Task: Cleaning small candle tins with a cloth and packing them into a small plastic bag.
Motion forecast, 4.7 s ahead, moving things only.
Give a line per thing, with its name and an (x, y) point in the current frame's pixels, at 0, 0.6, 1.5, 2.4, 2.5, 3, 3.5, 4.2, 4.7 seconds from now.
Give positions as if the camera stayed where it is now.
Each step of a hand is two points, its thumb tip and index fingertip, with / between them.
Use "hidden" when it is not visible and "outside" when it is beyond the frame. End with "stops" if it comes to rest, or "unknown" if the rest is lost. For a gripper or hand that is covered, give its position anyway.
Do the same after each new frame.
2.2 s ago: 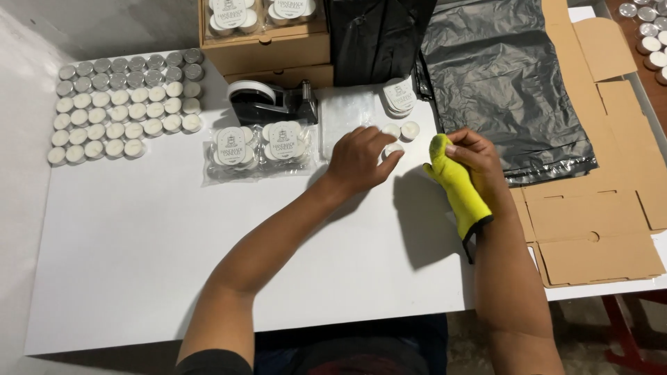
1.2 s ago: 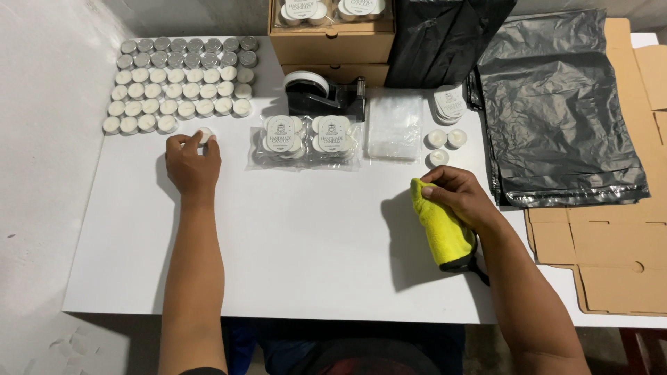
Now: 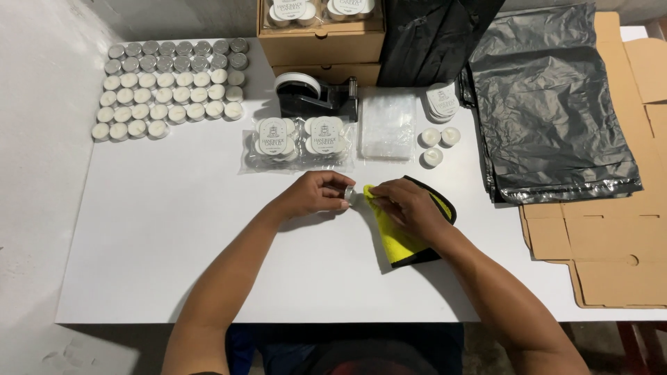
yellow cloth with black trim: (404, 231) (391, 228) (394, 232) stops
right hand: (380, 201)/(372, 193) (366, 200)/(359, 192) (369, 202)/(363, 195) (366, 205)/(359, 199) stops

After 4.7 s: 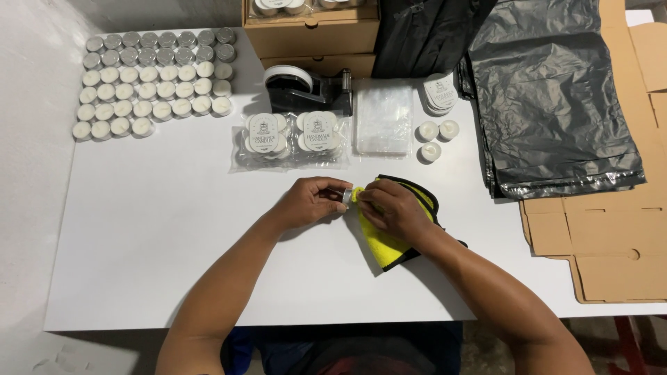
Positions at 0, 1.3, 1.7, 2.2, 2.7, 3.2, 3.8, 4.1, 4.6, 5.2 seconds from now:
right hand: (358, 204)/(359, 200) (358, 210)/(358, 207) (360, 208)/(356, 203) (361, 205)/(359, 200) (359, 204)/(359, 200) (358, 207)/(360, 201) (358, 205)/(359, 200) (357, 214)/(358, 210) (357, 216)/(356, 216) (358, 214)/(357, 210)

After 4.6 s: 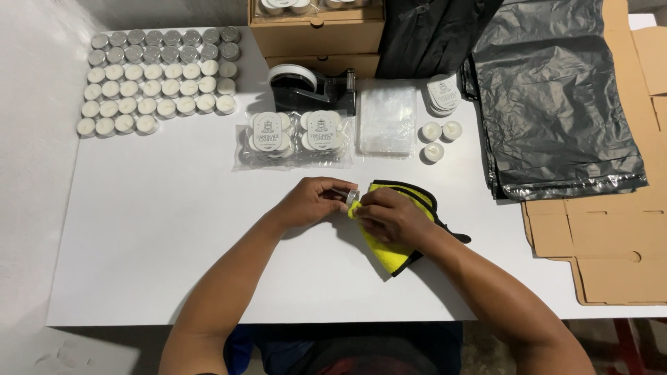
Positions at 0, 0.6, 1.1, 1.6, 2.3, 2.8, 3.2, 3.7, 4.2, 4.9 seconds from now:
right hand: (360, 216)/(359, 216) (361, 213)/(360, 210) (362, 208)/(360, 204) (363, 210)/(361, 206) (361, 213)/(360, 212) (364, 206)/(358, 199) (364, 200)/(358, 192) stops

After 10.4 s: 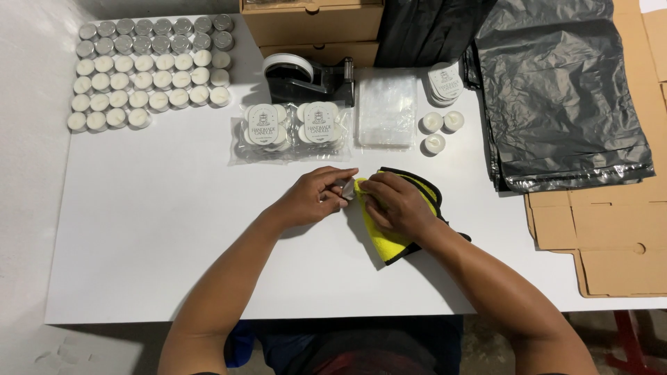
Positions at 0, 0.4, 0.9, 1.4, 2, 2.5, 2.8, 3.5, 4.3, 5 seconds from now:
yellow cloth with black trim: (394, 226) (394, 227) (394, 228) (394, 228) (395, 228) (394, 228) (396, 228) (398, 230) (465, 246) (499, 249)
white tealight candle in tin: (348, 189) (349, 192) (349, 191) (349, 190) (349, 192) (349, 191) (348, 188) (354, 193) (372, 186) (459, 145)
left hand: (346, 203)/(354, 172) (348, 206)/(356, 177) (351, 209)/(353, 185) (351, 209)/(355, 175) (353, 212)/(355, 187) (346, 207)/(353, 178) (349, 207)/(355, 176) (350, 206)/(353, 183) (369, 199)/(372, 174) (452, 154)/(453, 137)
right hand: (367, 196)/(360, 186) (366, 198)/(358, 187) (365, 200)/(358, 189) (365, 197)/(358, 187) (366, 199)/(360, 189) (365, 199)/(359, 189) (367, 197)/(358, 187) (366, 203)/(357, 195) (440, 197)/(438, 190) (481, 207)/(477, 200)

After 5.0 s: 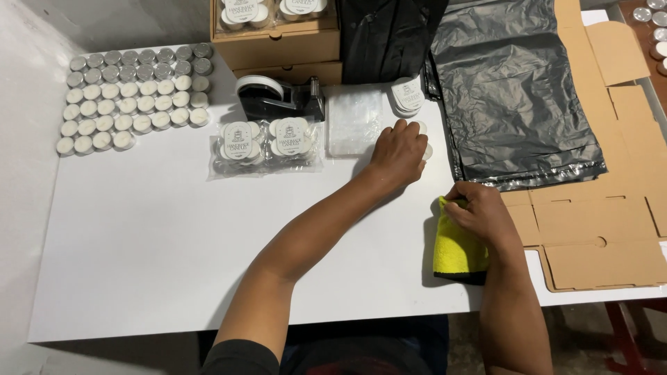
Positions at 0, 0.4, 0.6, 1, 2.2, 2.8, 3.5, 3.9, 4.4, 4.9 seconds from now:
yellow cloth with black trim: (459, 244) (457, 243) (456, 244) (455, 244) (439, 253) (441, 231) stops
white tealight candle in tin: (426, 151) (423, 153) (423, 153) (423, 153) (423, 153) (426, 151) (412, 169) (360, 204) (352, 212) (347, 212)
small clear plastic bag: hidden hidden hidden (353, 131) (331, 230) (322, 221) (322, 224) (321, 224) (326, 213) (325, 215)
left hand: (420, 159)/(420, 144) (402, 167)/(400, 154) (342, 169)/(345, 154) (340, 160)/(341, 165) (332, 217)/(329, 206) (315, 207)/(317, 189) (320, 206)/(323, 197) (327, 208)/(328, 194) (335, 235)/(327, 184) (332, 194)/(327, 184)
right hand: (450, 208)/(447, 202) (447, 205)/(445, 200) (443, 203)/(446, 196) (440, 201)/(442, 193) (435, 192)/(437, 180) (432, 161)/(444, 138) (414, 184)/(415, 159) (371, 218)/(360, 193) (379, 210)/(361, 184) (394, 158)/(416, 144)

